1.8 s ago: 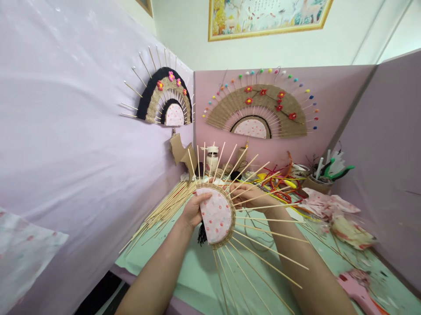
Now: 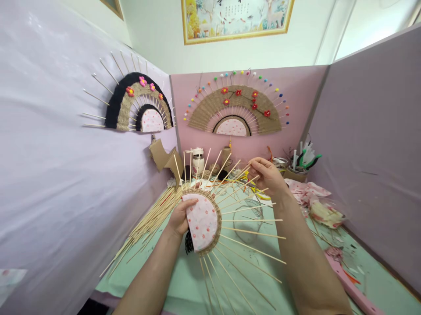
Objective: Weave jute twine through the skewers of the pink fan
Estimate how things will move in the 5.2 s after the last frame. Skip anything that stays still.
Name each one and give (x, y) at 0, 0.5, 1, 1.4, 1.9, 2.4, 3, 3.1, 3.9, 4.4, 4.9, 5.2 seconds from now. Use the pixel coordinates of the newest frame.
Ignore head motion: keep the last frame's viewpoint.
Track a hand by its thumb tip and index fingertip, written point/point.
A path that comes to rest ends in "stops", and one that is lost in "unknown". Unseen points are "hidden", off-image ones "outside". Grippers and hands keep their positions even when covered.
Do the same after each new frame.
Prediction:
pink fan with bare skewers and black tassel: (205, 220) (196, 211) (195, 209) (198, 208) (214, 217) (211, 211) (207, 208) (208, 208) (212, 217) (212, 216) (209, 211) (205, 205)
jute twine: (252, 201) (249, 206) (234, 227) (232, 216) (239, 228) (241, 224) (253, 209) (255, 207) (259, 204) (259, 203) (251, 210) (246, 219)
left hand: (198, 201)/(203, 189) (186, 193)/(186, 178) (184, 192)/(186, 181) (187, 192)/(187, 180) (203, 199)/(207, 197) (197, 195)/(201, 192) (194, 193)/(198, 192) (195, 194)/(199, 193) (205, 198)/(207, 198) (204, 198)/(207, 197) (198, 194)/(201, 193) (191, 192)/(194, 190)
right hand: (251, 163)/(251, 164) (238, 181)/(239, 184) (215, 224)/(207, 223) (208, 202)/(203, 191) (210, 189)/(209, 189) (218, 189)/(215, 190) (240, 191)/(238, 189) (246, 189)/(242, 185) (260, 164)/(256, 166) (262, 163)/(259, 165) (246, 183)/(245, 184) (232, 213)/(235, 214)

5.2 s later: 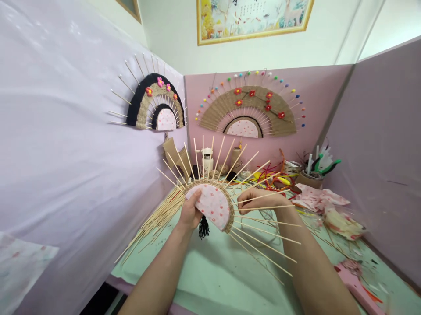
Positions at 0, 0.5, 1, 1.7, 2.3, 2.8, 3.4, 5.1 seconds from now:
pink fan with bare skewers and black tassel: (214, 204) (215, 203) (215, 211) (218, 215) (214, 206) (218, 209) (219, 211) (216, 207)
jute twine: (257, 220) (261, 218) (256, 215) (252, 217) (255, 217) (264, 218) (270, 215) (259, 221)
left hand: (201, 190)/(204, 188) (201, 190)/(204, 189) (204, 193)/(209, 194) (208, 195)/(213, 197) (202, 191)/(206, 190) (208, 192)/(211, 192) (212, 194)/(214, 194) (204, 190)/(208, 189)
right hand: (243, 213)/(245, 215) (248, 208)/(252, 211) (238, 195)/(232, 190) (230, 191)/(227, 189) (237, 193)/(234, 198) (262, 204)/(258, 204) (283, 190)/(282, 190) (242, 246)/(236, 251)

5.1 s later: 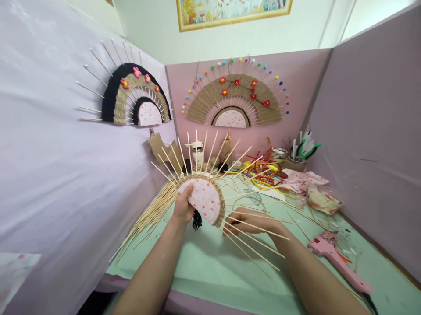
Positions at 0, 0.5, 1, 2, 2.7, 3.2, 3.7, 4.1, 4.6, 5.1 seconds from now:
pink fan with bare skewers and black tassel: (206, 198) (207, 199) (204, 193) (205, 194) (200, 191) (203, 193) (206, 192) (216, 187) (227, 179) (212, 191)
jute twine: (246, 207) (250, 202) (252, 202) (255, 197) (252, 198) (241, 207) (246, 207) stops
left hand: (193, 183)/(197, 182) (195, 184)/(200, 183) (192, 182)/(196, 180) (194, 182)/(196, 180) (188, 181)/(190, 178) (188, 181)/(192, 179) (193, 182)/(196, 180) (200, 184)/(204, 181) (231, 210)/(232, 209) (223, 204)/(234, 196)
right hand: (231, 231)/(226, 236) (225, 221)/(217, 203) (220, 211)/(217, 200) (269, 174)/(270, 174) (256, 181)/(255, 182) (221, 237)/(222, 240) (216, 232)/(213, 199) (226, 203)/(220, 196) (232, 200)/(228, 192) (219, 214)/(220, 196)

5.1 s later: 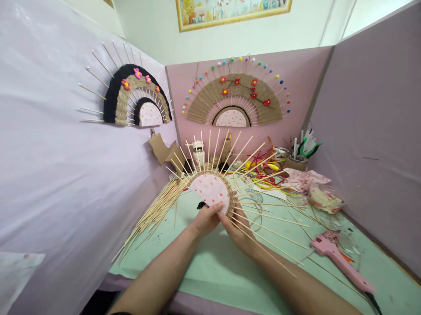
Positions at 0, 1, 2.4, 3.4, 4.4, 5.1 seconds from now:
pink fan with bare skewers and black tassel: (213, 191) (199, 185) (196, 183) (201, 186) (199, 183) (205, 177)
jute twine: (250, 207) (240, 207) (242, 206) (237, 212) (253, 209) (257, 210)
left hand: (225, 203)/(235, 196) (209, 193)/(217, 188) (207, 191)/(211, 185) (212, 192)/(218, 189) (210, 190)/(212, 184) (216, 183)/(218, 176)
right hand: (220, 214)/(221, 196) (231, 218)/(223, 218) (242, 213)/(249, 221) (233, 237)/(236, 243) (274, 204)/(276, 210) (277, 213)/(275, 213)

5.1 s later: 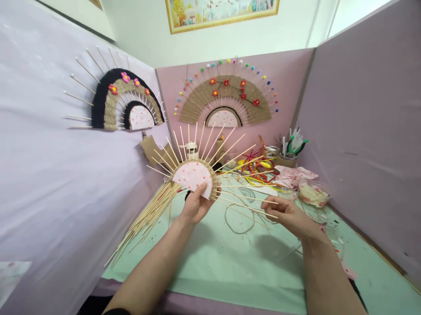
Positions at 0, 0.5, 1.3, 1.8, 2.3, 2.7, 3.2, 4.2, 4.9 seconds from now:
pink fan with bare skewers and black tassel: (195, 178) (221, 179) (209, 180) (205, 179) (201, 180) (207, 181) (210, 183) (213, 183) (208, 182)
jute twine: (245, 207) (241, 215) (242, 215) (254, 209) (237, 216) (228, 214) (243, 212) stops
left hand: (206, 183)/(208, 177) (232, 182)/(237, 179) (220, 182)/(224, 181) (217, 181)/(218, 177) (212, 180)/(215, 177) (217, 182)/(221, 181) (224, 186)/(228, 184) (227, 189)/(230, 186) (221, 186)/(223, 183)
right hand: (264, 209)/(263, 209) (241, 228)/(240, 232) (255, 223)/(255, 226) (288, 194)/(288, 190) (241, 245)/(243, 244) (224, 249)/(223, 245) (238, 193)/(237, 190) (239, 194)/(238, 190) (249, 190)/(248, 188)

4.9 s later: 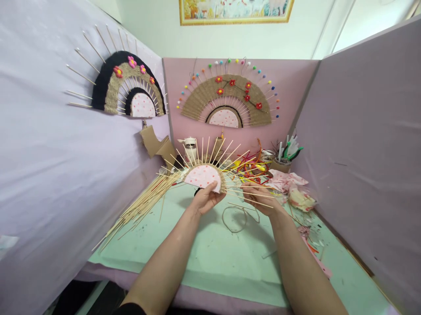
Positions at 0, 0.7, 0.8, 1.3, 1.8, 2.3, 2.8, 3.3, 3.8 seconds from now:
pink fan with bare skewers and black tassel: (204, 178) (199, 177) (200, 177) (202, 178) (228, 190) (229, 192) (226, 188) (224, 188) (210, 180)
jute twine: (238, 209) (243, 210) (243, 209) (243, 208) (245, 214) (246, 215) (245, 214) (246, 214) (243, 208)
left hand: (217, 182)/(219, 180) (212, 179)/(214, 177) (212, 179)/(213, 177) (214, 179)/(215, 177) (236, 201)/(243, 202) (239, 204)/(244, 204) (236, 200)/(241, 195) (234, 198)/(240, 195) (222, 187)/(225, 184)
right hand: (243, 189)/(242, 187) (263, 185)/(268, 193) (266, 186)/(269, 192) (269, 182)/(269, 185) (259, 179)/(259, 182) (260, 179)/(260, 182) (265, 177)/(265, 180) (267, 177)/(268, 181) (270, 177)/(270, 180)

